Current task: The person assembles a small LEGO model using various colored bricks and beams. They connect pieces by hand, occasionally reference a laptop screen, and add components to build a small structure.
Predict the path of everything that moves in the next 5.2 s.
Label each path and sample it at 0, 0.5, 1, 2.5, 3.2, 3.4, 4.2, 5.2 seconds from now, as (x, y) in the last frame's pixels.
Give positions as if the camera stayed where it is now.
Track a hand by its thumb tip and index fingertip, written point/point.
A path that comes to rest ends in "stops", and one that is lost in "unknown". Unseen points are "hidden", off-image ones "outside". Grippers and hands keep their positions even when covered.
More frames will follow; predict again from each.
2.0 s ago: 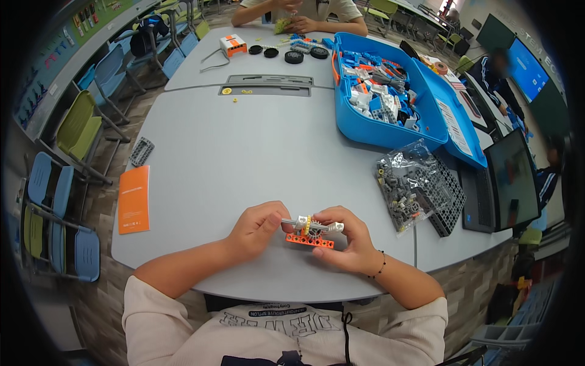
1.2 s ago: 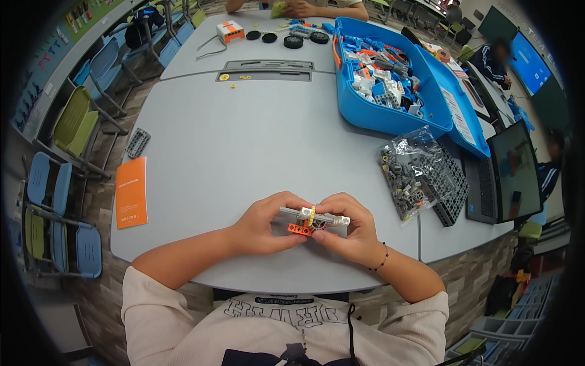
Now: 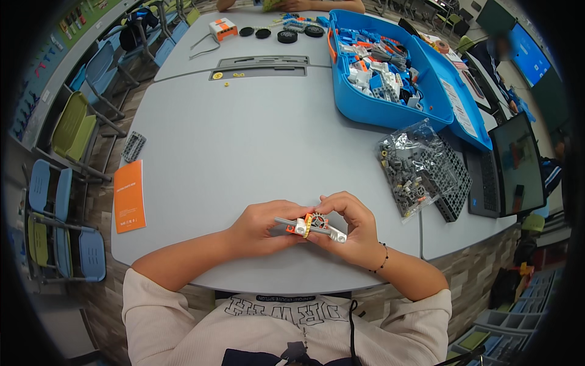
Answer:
LEGO model with white beams, gears and orange-blue base: (313, 226) (314, 228) (312, 228) (306, 238) stops
left hand: (295, 238)/(314, 209) (297, 241)/(316, 210) (296, 239)/(314, 209) (287, 241)/(295, 224) (290, 247)/(296, 228) stops
right hand: (310, 236)/(321, 214) (312, 239)/(320, 213) (309, 241)/(320, 213) (310, 252)/(310, 222) (307, 250)/(315, 220) stops

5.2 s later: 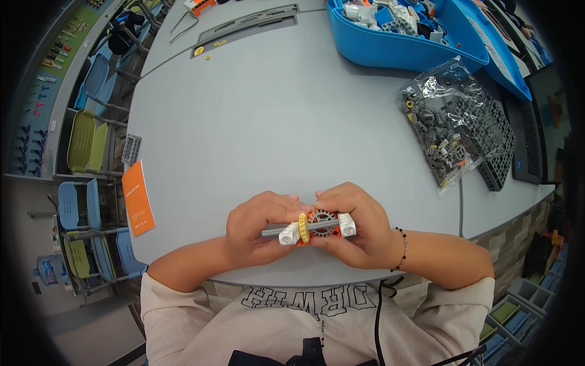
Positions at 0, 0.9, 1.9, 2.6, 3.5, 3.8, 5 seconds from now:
LEGO model with white beams, gears and orange-blue base: (316, 227) (316, 208) (335, 198) (332, 202) (331, 202) (330, 200) (324, 202)
left hand: (303, 235)/(301, 217) (295, 215)/(294, 203) (315, 204)/(308, 201) (311, 204)/(310, 197) (309, 205)/(312, 200) (309, 207)/(312, 202) (312, 227)/(316, 211)
right hand: (314, 241)/(318, 207) (318, 225)/(322, 202) (340, 196)/(327, 177) (335, 202)/(324, 177) (330, 208)/(328, 184) (330, 205)/(325, 184) (317, 211)/(330, 188)

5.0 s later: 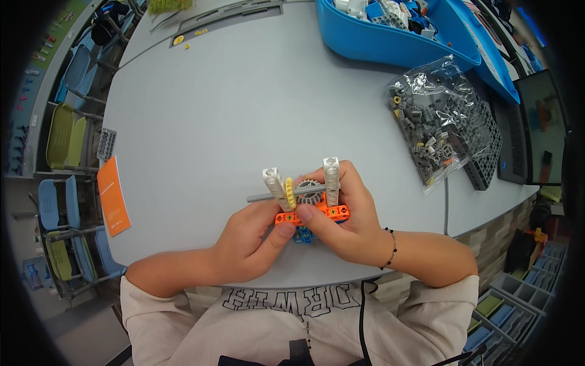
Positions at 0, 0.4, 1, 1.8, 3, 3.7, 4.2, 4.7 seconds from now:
LEGO model with white beams, gears and orange-blue base: (306, 201) (309, 197) (305, 201) (314, 207) stops
left hand: (294, 228)/(297, 210) (292, 224)/(299, 207) (282, 203)/(308, 182) (297, 206)/(308, 177) (327, 205)/(320, 188) (326, 208)/(322, 199) (332, 211)/(323, 193) (329, 211)/(324, 192)
right hand: (298, 211)/(312, 186) (301, 207)/(309, 183) (368, 178)/(303, 133) (344, 154)/(320, 164) (342, 155)/(323, 164) stops

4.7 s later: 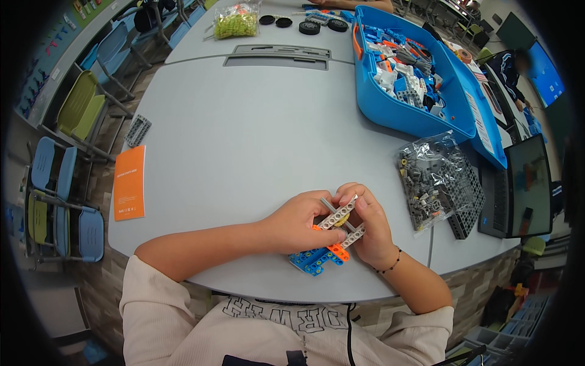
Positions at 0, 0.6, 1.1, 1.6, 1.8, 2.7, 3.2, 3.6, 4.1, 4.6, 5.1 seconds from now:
LEGO model with white beams, gears and orange-blue base: (331, 235) (329, 236) (330, 238) (332, 238) (330, 238) (316, 235) (319, 238) (320, 238) (322, 240) (323, 242) (323, 245)
left hand: (340, 240)/(337, 225) (342, 241)/(337, 223) (341, 239)/(336, 225) (343, 237)/(338, 226) (339, 237)/(334, 223) (316, 221)/(324, 201) (327, 233)/(330, 209) (326, 233)/(330, 202) (328, 236)/(337, 207) (327, 241)/(329, 223) (325, 243)/(329, 218)
right hand: (359, 199)/(343, 204) (357, 199)/(343, 203) (357, 199)/(342, 205) (356, 198)/(342, 204) (356, 199)/(342, 205) (334, 191)/(321, 196) (333, 193)/(320, 197) (334, 194)/(318, 196) (332, 196)/(317, 198) (340, 200)/(327, 203) (339, 201)/(325, 207)

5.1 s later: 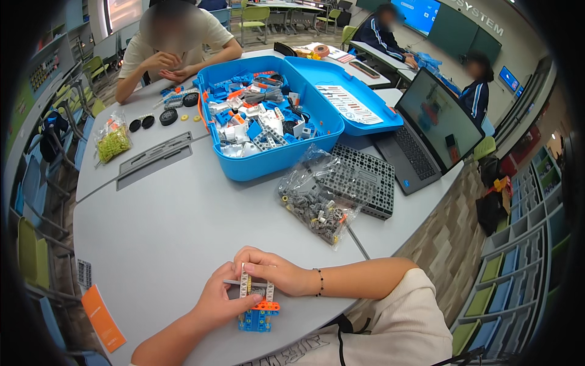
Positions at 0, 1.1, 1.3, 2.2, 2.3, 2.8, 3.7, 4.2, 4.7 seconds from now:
LEGO model with white beams, gears and orange-blue base: (257, 302) (274, 304) (274, 306) (281, 326) (281, 326) (276, 322) (279, 296) (284, 293) (289, 286)
clear plastic bag of small gray parts: (317, 201) (311, 208) (303, 209) (304, 233) (302, 233) (307, 226) (303, 219) (310, 212) (313, 208)
left hand: (259, 299)/(253, 277) (310, 173)/(316, 167) (302, 178)/(304, 173) (278, 250)/(300, 218) (279, 262)/(297, 219) (299, 244)/(324, 211) (299, 210)/(300, 208) (298, 200)/(296, 204) (308, 203)/(314, 193)
right hand: (244, 265)/(239, 274) (256, 285)/(250, 293) (257, 285)/(251, 292) (264, 311)/(255, 314) (264, 312)/(254, 314) (248, 306)/(248, 313) (268, 283)/(263, 287) (280, 287)/(273, 285) (285, 291)/(281, 288)

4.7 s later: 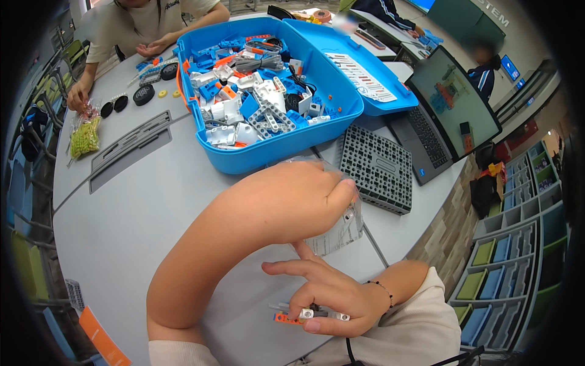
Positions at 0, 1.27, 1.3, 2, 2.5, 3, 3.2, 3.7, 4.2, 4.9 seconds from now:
LEGO model with white beams, gears and orange-blue base: (309, 316) (305, 320) (305, 320) (307, 319) (306, 318) (307, 318) (302, 315) (302, 316) (303, 315) (417, 296)
clear plastic bag of small gray parts: (329, 210) (318, 216) (318, 216) (321, 218) (319, 214) (325, 207) (322, 216) (318, 209) (321, 204) (331, 201)
left hand: (326, 208)/(333, 194) (341, 211)/(330, 218) (342, 210)/(331, 216) (339, 218)/(316, 227) (324, 219)/(337, 207) (325, 217)/(338, 203) (326, 226)/(344, 208) (330, 217)/(342, 206) (331, 212)/(337, 203) (331, 196)/(348, 188)
right hand: (306, 325)/(299, 317) (304, 328)/(295, 321) (304, 328)/(296, 321) (308, 329)/(297, 322) (308, 326)/(300, 320) (306, 327)/(296, 320) (302, 323)/(292, 316) (293, 315)/(285, 309) (294, 312)/(283, 306) (461, 246)/(436, 260)

